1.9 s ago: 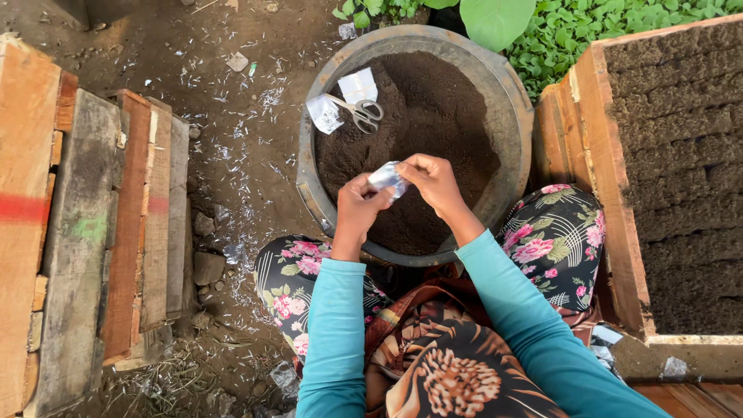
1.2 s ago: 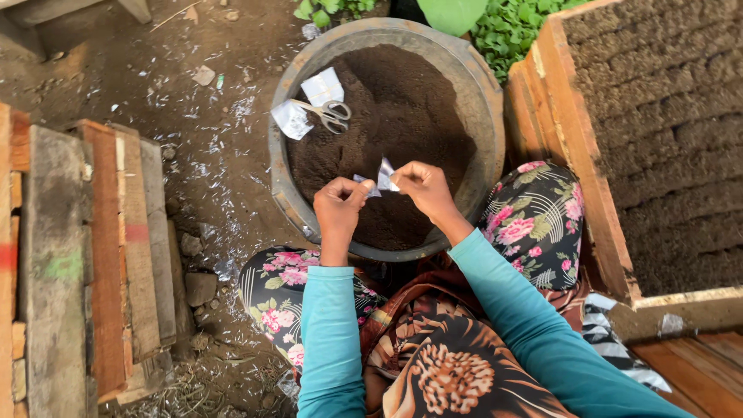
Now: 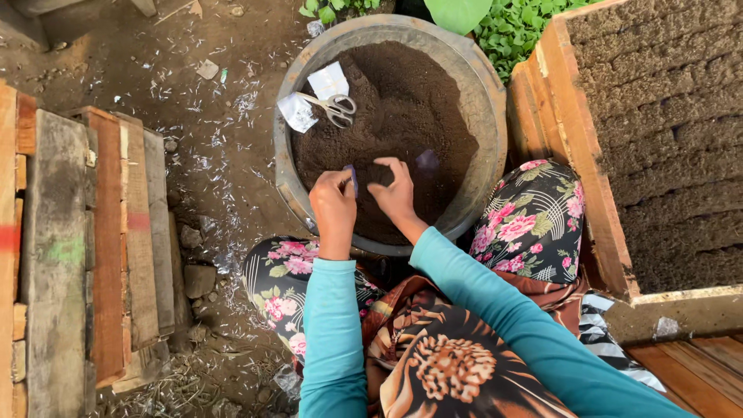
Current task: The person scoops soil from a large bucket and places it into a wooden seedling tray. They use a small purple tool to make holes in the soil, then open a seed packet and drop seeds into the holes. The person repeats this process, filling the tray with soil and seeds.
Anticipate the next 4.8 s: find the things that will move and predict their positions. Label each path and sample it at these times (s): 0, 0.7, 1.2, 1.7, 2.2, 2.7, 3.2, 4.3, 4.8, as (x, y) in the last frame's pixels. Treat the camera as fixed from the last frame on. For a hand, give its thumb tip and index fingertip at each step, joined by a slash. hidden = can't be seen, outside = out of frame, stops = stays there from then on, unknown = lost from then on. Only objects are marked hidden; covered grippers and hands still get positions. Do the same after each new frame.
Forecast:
small plastic seedling bag: (351, 180) (366, 188) (371, 186) (393, 195) (650, 163) outside hidden hidden hidden
small plastic seedling bag: (427, 161) (427, 161) (427, 161) (427, 161) (427, 161) (427, 161) (427, 161) (407, 174) (386, 176)
left hand: (347, 182)/(349, 172) (373, 193)/(361, 184) (368, 191)/(360, 180) (400, 211)/(394, 190) (424, 200)/(421, 172) (410, 198)/(408, 178) (396, 184)/(399, 167) (399, 182)/(389, 166) (392, 176)/(387, 182)
right hand: (368, 187)/(375, 163) (361, 110)/(393, 130) (382, 190)/(376, 175) (412, 194)/(404, 182) (639, 175)/(655, 154) outside outside (410, 165)/(410, 159) (391, 189)/(391, 178)

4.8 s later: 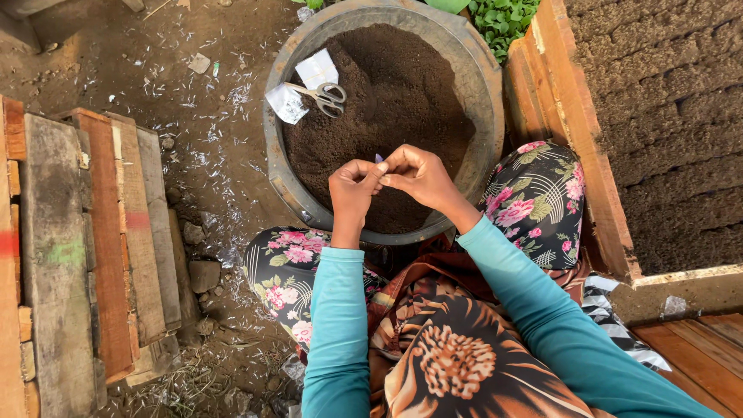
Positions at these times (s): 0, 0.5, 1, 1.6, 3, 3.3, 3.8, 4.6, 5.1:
small plastic seedling bag: (381, 165) (373, 165) (363, 178) (374, 183) (544, 159) (694, 176) outside hidden hidden
left hand: (385, 164)/(381, 171) (361, 170)/(358, 168) (356, 179)/(350, 169) (375, 184)/(364, 172) (474, 180)/(475, 132) (398, 165)/(391, 143) (390, 168)/(384, 149) (282, 110)/(270, 104) (271, 112)/(269, 116)
right hand: (383, 178)/(383, 166) (406, 163)/(418, 150) (399, 135)/(388, 137) (382, 116)/(375, 112) (578, 165)/(583, 135) unknown

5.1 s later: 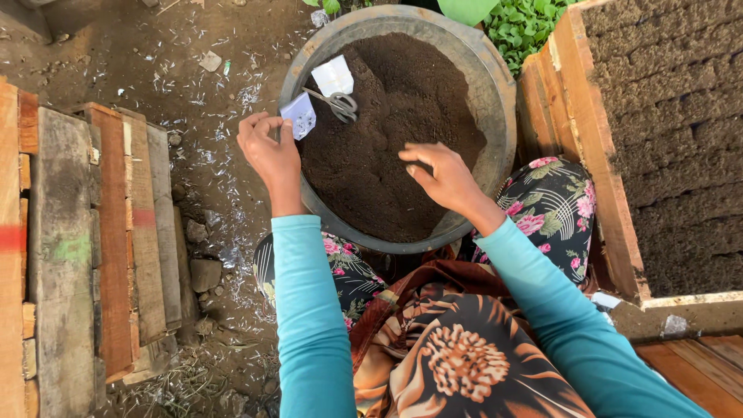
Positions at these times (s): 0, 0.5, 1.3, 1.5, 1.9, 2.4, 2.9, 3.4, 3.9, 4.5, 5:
small plastic seedling bag: (298, 116) (378, 151) (396, 177) (392, 173) (383, 204) (379, 179) (382, 186) (385, 193) (420, 169) (394, 180) (311, 165)
left hand: (287, 122)/(285, 126) (362, 158)/(363, 162) (384, 171)/(384, 172) (390, 171)/(393, 175) (362, 159)/(390, 155) (346, 164)/(384, 146) (358, 162)/(389, 147) (361, 160)/(392, 145) (407, 163)/(421, 155) (387, 176)/(388, 177) (303, 169)/(302, 168)
right hand: (409, 166)/(399, 153) (393, 141)/(383, 146) (399, 155)/(396, 169) (394, 148)/(405, 174) (383, 172)/(395, 196) (377, 166)/(394, 183) (391, 154)/(405, 171) (394, 165)/(400, 182) (427, 136)/(424, 166) (406, 146)/(396, 165) (325, 176)/(333, 167)

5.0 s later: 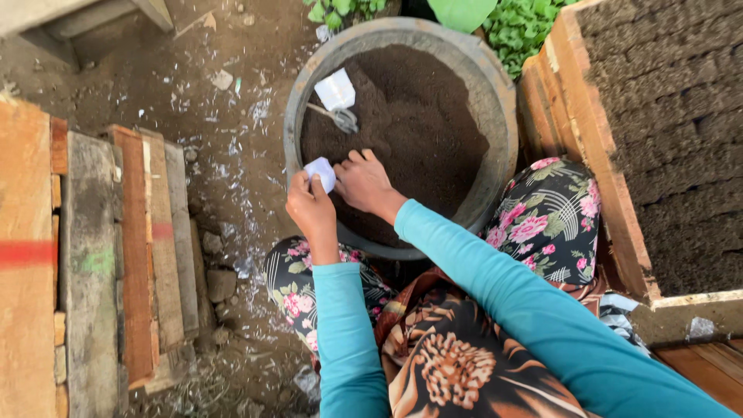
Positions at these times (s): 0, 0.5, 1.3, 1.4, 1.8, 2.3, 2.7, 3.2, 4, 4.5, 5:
small plastic seedling bag: (320, 175) (355, 173) (374, 185) (373, 190) (364, 192) (368, 190) (383, 182) (374, 188) (394, 183) (399, 194) (403, 192)
left hand: (312, 180)/(311, 179) (348, 177)/(350, 174) (369, 191)/(371, 190) (368, 193)/(368, 190) (359, 197)/(355, 194) (359, 193)/(355, 190) (390, 185)/(389, 188) (366, 192)/(366, 189) (389, 187)/(385, 174) (399, 193)/(395, 179) (410, 196)/(401, 184)
right hand: (334, 185)/(342, 177) (361, 202)/(376, 207) (376, 177)/(372, 168) (378, 199)/(376, 176) (391, 194)/(389, 179) (402, 185)/(399, 179) (391, 193)/(391, 187) (424, 181)/(434, 174) (453, 141)/(435, 138) (443, 136)/(421, 136) (419, 136)/(410, 135)

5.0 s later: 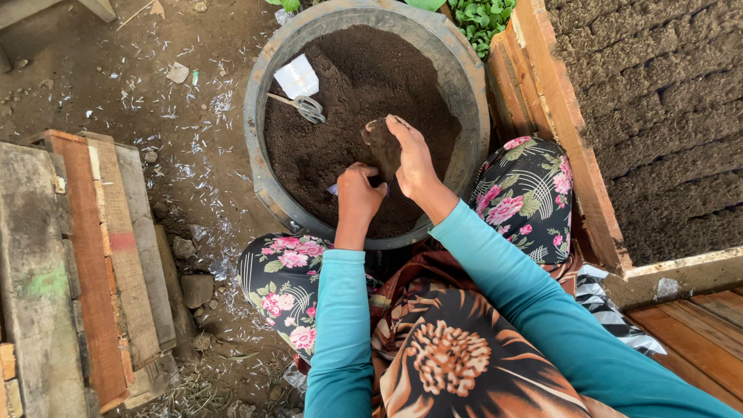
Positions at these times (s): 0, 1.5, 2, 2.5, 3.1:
small plastic seedling bag: (376, 180) outside hidden hidden hidden
small purplish plastic seedling bag: (333, 189) (333, 189) (335, 180) (338, 178) (371, 168)
left hand: (383, 184)/(373, 172) (351, 179)/(336, 156) (341, 184)/(341, 180) (333, 175)/(333, 174) (368, 168)/(370, 169)
right hand: (388, 121)/(379, 120) outside outside (631, 95)/(639, 69) (387, 155)/(387, 150)

